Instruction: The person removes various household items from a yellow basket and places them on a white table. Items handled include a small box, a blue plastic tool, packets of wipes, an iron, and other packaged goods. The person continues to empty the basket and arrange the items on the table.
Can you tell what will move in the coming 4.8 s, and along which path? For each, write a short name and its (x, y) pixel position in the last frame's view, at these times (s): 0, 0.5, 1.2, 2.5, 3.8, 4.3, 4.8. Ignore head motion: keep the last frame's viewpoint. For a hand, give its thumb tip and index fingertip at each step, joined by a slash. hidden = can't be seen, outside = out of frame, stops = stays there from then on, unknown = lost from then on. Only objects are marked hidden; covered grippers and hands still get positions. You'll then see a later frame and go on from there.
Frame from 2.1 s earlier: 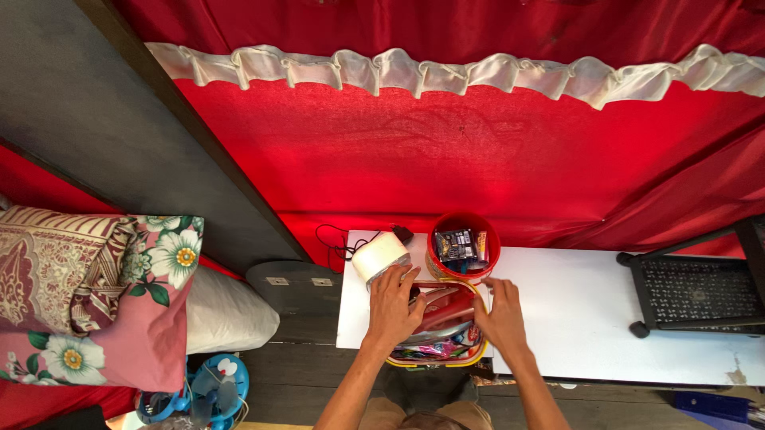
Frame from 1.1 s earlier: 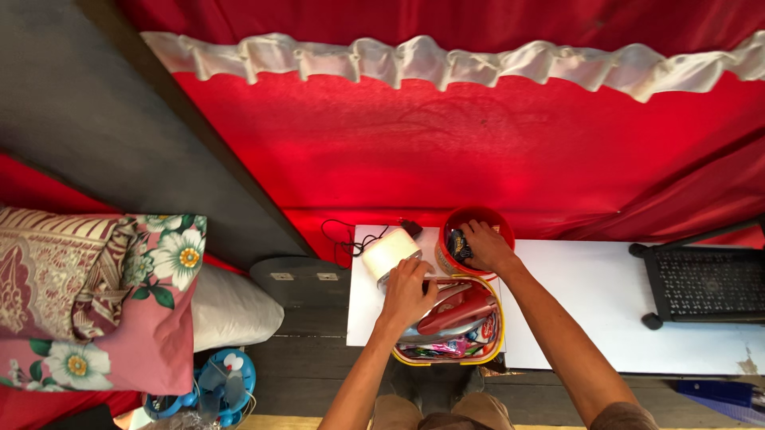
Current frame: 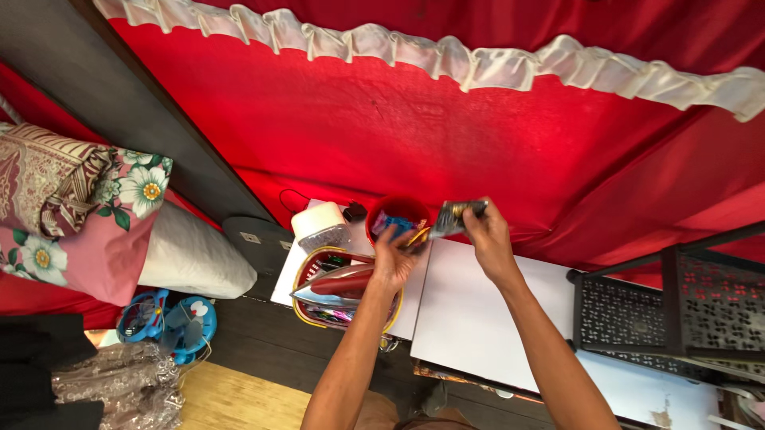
black sachet strip: (447, 220) (445, 264) (499, 317) (531, 333) (532, 290) stops
left hand: (394, 227)/(413, 233) (421, 249)/(418, 237) (491, 293)/(497, 287) (531, 365)/(524, 351) (494, 351)/(492, 339) (357, 295)/(358, 286) (353, 270)/(356, 262)
right hand: (467, 210)/(466, 216) (496, 282)/(490, 276) (525, 336)/(521, 341) (545, 340)/(545, 339) (505, 305)/(513, 296) (415, 275)/(417, 274) (395, 242)/(404, 236)

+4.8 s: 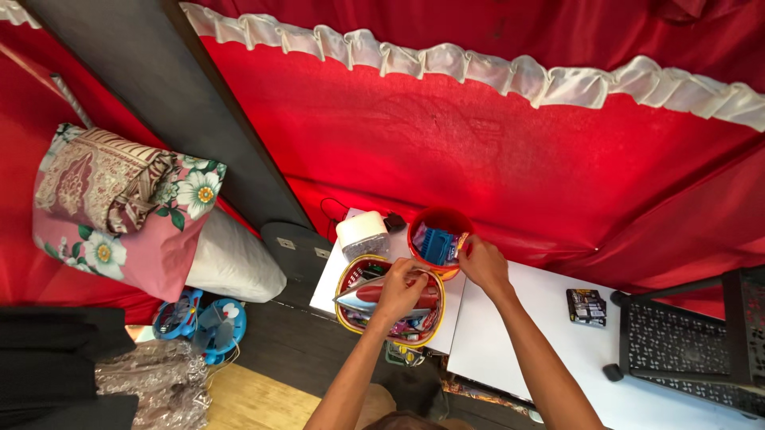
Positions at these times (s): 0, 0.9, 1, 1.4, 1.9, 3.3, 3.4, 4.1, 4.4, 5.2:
blue scrub brush: (436, 246) (440, 250) (450, 243) (485, 252) (584, 344) (597, 339) (598, 337) (592, 333) stops
left hand: (425, 276)/(427, 268) (398, 244)/(401, 241) (404, 242)/(404, 240) (456, 254)/(458, 238) (567, 348)/(565, 339) (626, 355)/(618, 341) (628, 359)/(621, 345) (472, 348)/(469, 341) (422, 342)/(421, 332) (400, 248)/(400, 240)
right hand: (462, 251)/(469, 244) (443, 236)/(451, 239) (457, 236)/(464, 234) (503, 261)/(509, 249) (613, 371)/(604, 364) (624, 342)/(610, 343) (622, 340)/(607, 343) (528, 346)/(522, 355) (491, 333)/(487, 332) (425, 239)/(427, 215)

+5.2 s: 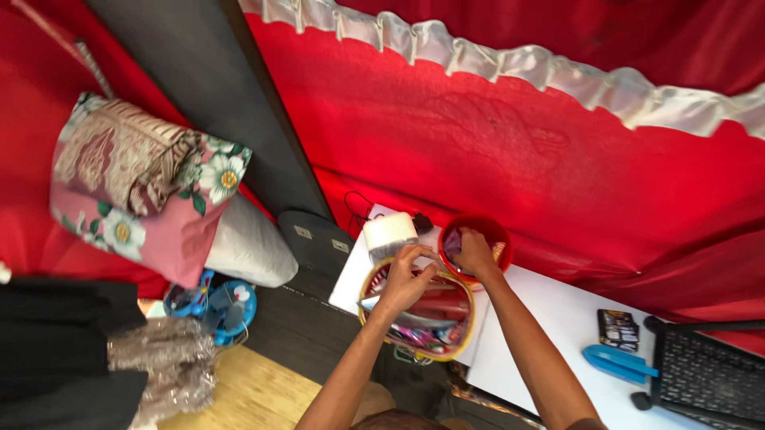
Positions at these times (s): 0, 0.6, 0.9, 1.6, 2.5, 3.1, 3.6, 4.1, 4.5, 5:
long pink and white sachet strip: (453, 245) (470, 250) (490, 257) (551, 264) (541, 223) (544, 232) (614, 267) (634, 315) (683, 381) (691, 388)
left hand: (435, 266)/(435, 257) (425, 242)/(429, 237) (444, 246)/(446, 241) (495, 242)/(503, 224) (539, 201)/(571, 192) (504, 265)/(527, 221) (495, 270)/(505, 263) (505, 308)/(524, 305) (572, 406)/(600, 391) (574, 380)/(570, 374)
right hand: (455, 252)/(460, 227) (457, 244)/(466, 237) (494, 241)/(500, 245) (576, 254)/(578, 244) (557, 258)/(599, 249) (537, 223)/(565, 215) (648, 249)/(689, 246) (737, 322)/outside outside outside

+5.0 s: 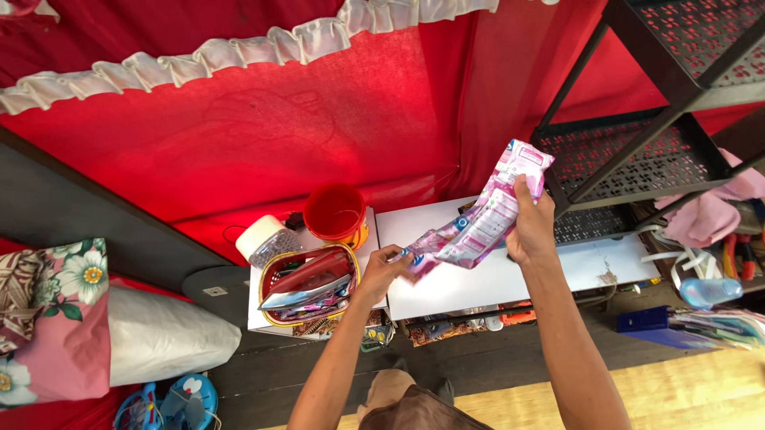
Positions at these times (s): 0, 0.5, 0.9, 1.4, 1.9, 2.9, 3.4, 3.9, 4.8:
long pink and white sachet strip: (488, 215) (465, 210) (451, 210) (470, 218) (484, 222) (456, 201) (469, 214) (453, 227) (444, 212)
left hand: (412, 259)/(414, 257) (396, 212)/(410, 209) (418, 201)/(439, 203) (468, 208)/(470, 209) (495, 209)/(486, 199) (445, 199)/(432, 188) (456, 211)/(450, 203) (460, 232)/(442, 220) (449, 214)/(424, 205)
right hand: (522, 177)/(511, 174) (477, 177)/(470, 166) (457, 168)/(456, 161) (481, 175)/(491, 158) (502, 217)/(499, 176) (469, 188)/(460, 183) (478, 204)/(470, 202) (449, 219)/(450, 224) (455, 206)/(464, 196)

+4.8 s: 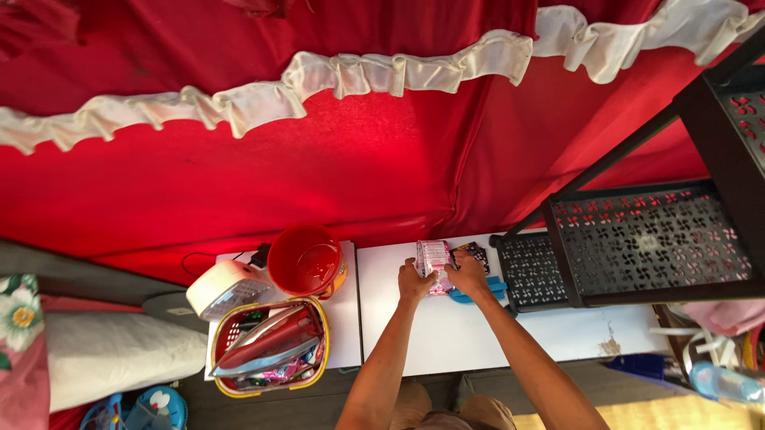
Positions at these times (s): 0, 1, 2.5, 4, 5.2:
red clothes iron: (267, 342) (267, 342) (250, 347) (400, 392) (410, 277)
left hand: (437, 273)/(412, 258) outside/(298, 418) (220, 366)/(217, 352) (376, 396)/(380, 383) (395, 316)/(398, 312)
right hand: (445, 265)/(456, 252) (362, 369)/(372, 375) (245, 355)/(236, 338) (401, 399)/(413, 394) (407, 265)/(417, 266)

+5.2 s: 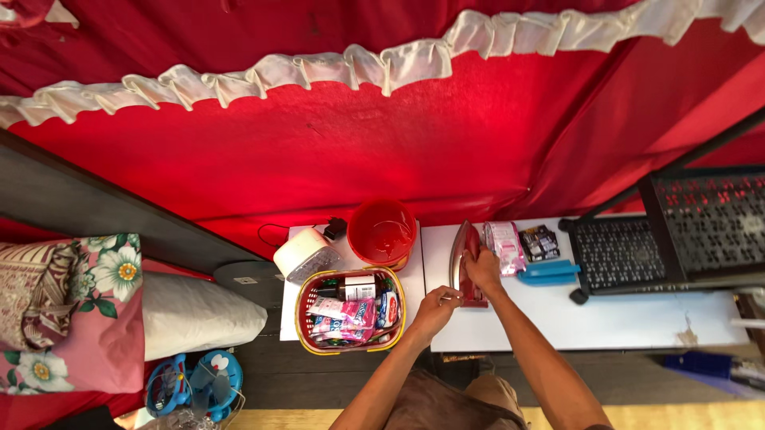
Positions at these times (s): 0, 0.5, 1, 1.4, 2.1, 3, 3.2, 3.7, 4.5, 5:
red clothes iron: (467, 264) (465, 267) (445, 273) stops
bright pink Molto sachets: (343, 311) (343, 311) (343, 311) (316, 306) (321, 313) (312, 276) (314, 274) (290, 279) (282, 283) (294, 306)
left hand: (460, 301)/(461, 296) (445, 297)/(445, 289) (340, 352)/(337, 345) (304, 356)/(298, 342) (306, 330)/(305, 324) (301, 289)/(297, 264) (289, 284)/(295, 264) (268, 269)/(265, 260) (251, 290)/(251, 273) (262, 301)/(276, 289)
right hand: (466, 252)/(475, 253) (461, 255)/(471, 253) (390, 326)/(389, 319) (323, 320)/(326, 304) (321, 302)/(329, 298) (313, 303)/(307, 266) (315, 303)/(314, 263) (306, 326)/(316, 288) (287, 281)/(285, 281) (280, 295)/(280, 291)

